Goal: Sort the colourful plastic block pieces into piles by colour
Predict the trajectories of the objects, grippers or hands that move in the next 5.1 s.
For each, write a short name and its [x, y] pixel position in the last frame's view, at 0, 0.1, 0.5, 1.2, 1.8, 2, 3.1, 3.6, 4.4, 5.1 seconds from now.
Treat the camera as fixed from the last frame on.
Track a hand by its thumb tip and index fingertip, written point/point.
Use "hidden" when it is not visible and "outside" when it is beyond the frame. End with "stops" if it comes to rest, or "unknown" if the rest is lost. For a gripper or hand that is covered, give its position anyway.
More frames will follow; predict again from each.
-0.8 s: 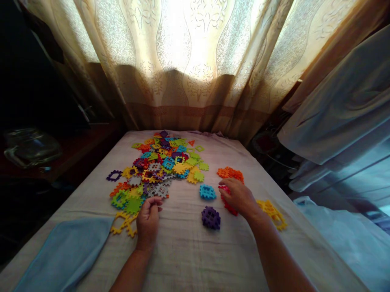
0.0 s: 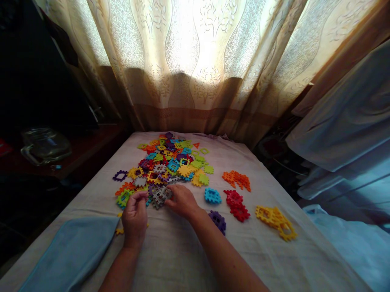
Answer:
grey square block piece: hidden hidden hidden hidden [201, 168] [211, 172] [212, 177] stops
bunch of orange pieces: [236, 179] [236, 179] [236, 179] [236, 179] [236, 179] [236, 179] [252, 177] [248, 179] stops
yellow block piece: hidden hidden hidden hidden hidden [192, 187] [192, 187] [190, 182] [198, 172] [264, 201]
right hand: [167, 202]/[166, 188] [167, 201]/[166, 188] [172, 197]/[171, 184] [189, 171]/[191, 168] [200, 170]/[201, 165] [209, 176]/[211, 170] [232, 177]/[228, 172] [188, 181]/[186, 175] [196, 176]/[198, 168] [265, 206]/[263, 196]

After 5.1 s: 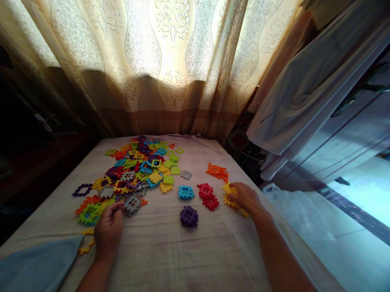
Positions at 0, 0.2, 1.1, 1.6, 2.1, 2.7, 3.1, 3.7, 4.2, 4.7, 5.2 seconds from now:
yellow solid square piece: [166, 187] [166, 187] [166, 190] [167, 197] [191, 223] [239, 200] hidden hidden hidden hidden hidden
yellow solid square piece: [156, 177] [156, 177] [156, 177] [156, 177] [156, 177] [156, 177] [156, 177] [159, 177] [164, 174] [241, 190] [239, 196]
left hand: [119, 208]/[121, 204] [120, 209]/[123, 204] [161, 201]/[163, 197] [162, 204]/[164, 205] [190, 238]/[190, 240] [151, 234]/[151, 224] [139, 229]/[142, 219] [125, 225]/[130, 216] [124, 225]/[129, 217] [126, 225]/[128, 216] [118, 229]/[122, 218]
right hand: [230, 194]/[229, 186] [230, 193]/[228, 186] [206, 223]/[200, 218] [207, 220]/[202, 215] [186, 237]/[188, 212] [237, 201]/[242, 195] [214, 206]/[209, 199] [157, 185]/[160, 176] [163, 183]/[166, 174] [240, 195]/[244, 188] [234, 194]/[237, 186]

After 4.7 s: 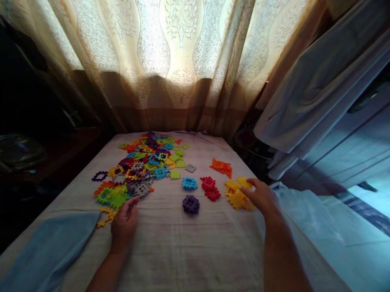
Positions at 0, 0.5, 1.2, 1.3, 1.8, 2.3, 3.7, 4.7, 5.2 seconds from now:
yellow square frame piece: hidden hidden [132, 215] [138, 214] [145, 217] [177, 209] hidden hidden hidden
yellow square frame piece: [105, 217] [105, 217] [105, 217] [105, 217] [105, 217] [105, 217] [107, 212] [146, 213] [174, 200]
left hand: [136, 205]/[137, 198] [129, 207]/[132, 200] [131, 220]/[130, 209] [137, 220]/[136, 207] [149, 220]/[143, 208] [178, 222]/[171, 198] [127, 223]/[128, 213] [116, 210]/[119, 199] [123, 209]/[120, 198]
right hand: [242, 187]/[246, 181] [236, 186]/[239, 179] [211, 188]/[211, 184] [210, 189]/[209, 185] [194, 198]/[191, 194] [179, 205]/[176, 200] [219, 180]/[217, 179] [154, 221]/[143, 209] [174, 207]/[171, 193]

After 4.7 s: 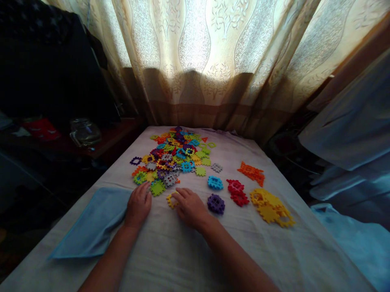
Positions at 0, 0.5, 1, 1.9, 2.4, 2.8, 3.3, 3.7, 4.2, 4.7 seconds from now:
grey square block piece: [216, 168] [216, 168] [216, 168] [216, 168] [217, 167] [211, 166] [209, 165] [206, 162] [209, 167] [186, 186]
yellow square frame piece: [172, 200] [201, 195] [273, 197] hidden hidden hidden hidden hidden hidden hidden
left hand: [148, 191]/[151, 182] [153, 191]/[151, 182] stops
right hand: [180, 209]/[171, 196] [201, 201]/[199, 187] [269, 196]/[274, 193] [226, 177]/[227, 172] [220, 169]/[220, 166] [211, 169]/[209, 166] [206, 169]/[207, 161] [207, 167]/[209, 159] [208, 163]/[210, 159] [201, 158]/[197, 157]

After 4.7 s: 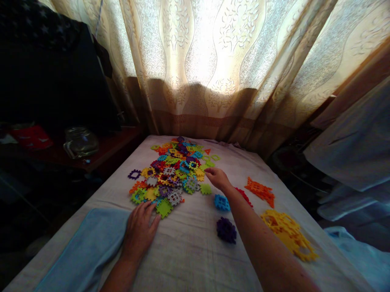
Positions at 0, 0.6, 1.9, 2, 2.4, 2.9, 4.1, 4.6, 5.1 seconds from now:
lime green square piece: [205, 189] [217, 177] [225, 177] [225, 177] [225, 177] [225, 177] [225, 177] [225, 177] hidden
lime green square piece: hidden [189, 184] [190, 188] [189, 187] [202, 180] [224, 175] [238, 172] [238, 172] hidden
lime green square piece: [164, 208] [164, 208] [164, 208] [164, 208] [164, 208] [164, 208] [189, 191] [217, 180] [233, 173]
left hand: [157, 215]/[155, 204] [157, 214]/[155, 204] [157, 214]/[155, 203] [157, 214]/[155, 203] [157, 215]/[155, 204] [157, 215]/[154, 204] [185, 197]/[181, 194] [188, 193]/[186, 189] [186, 192]/[185, 188]
right hand: [206, 174]/[202, 172] [214, 181]/[217, 177] [192, 189]/[192, 184] [189, 193]/[191, 181] [203, 184]/[204, 175] [223, 179]/[225, 174] [219, 186]/[214, 181] [223, 179]/[221, 175] [241, 172]/[241, 169]

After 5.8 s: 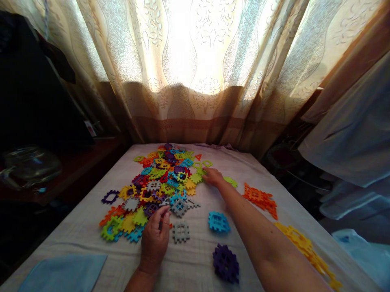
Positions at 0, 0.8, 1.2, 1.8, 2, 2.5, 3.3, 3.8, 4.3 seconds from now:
lime green square piece: [202, 172] [228, 181] [228, 181] [229, 182] hidden hidden hidden hidden hidden
lime green square piece: [196, 178] [196, 178] [196, 178] [197, 178] [215, 177] [226, 181] stops
grey toothed block piece: [179, 207] [179, 207] [179, 207] [179, 207] [179, 207] [179, 207] [179, 207] [179, 207] [200, 199]
left hand: [168, 214]/[169, 207] [168, 215]/[170, 208] [168, 214]/[170, 208] [168, 214]/[170, 208] [168, 214]/[170, 208] [167, 214]/[169, 208] [179, 219]/[178, 205] [181, 214]/[180, 203] [200, 193]/[198, 192]
right hand: [202, 176]/[202, 169] [231, 185]/[231, 176] [215, 181]/[213, 175] [198, 182]/[200, 177] [216, 182]/[217, 178] [226, 196]/[222, 192] [247, 249]/[237, 239] [246, 247]/[236, 239] [245, 246]/[235, 239]

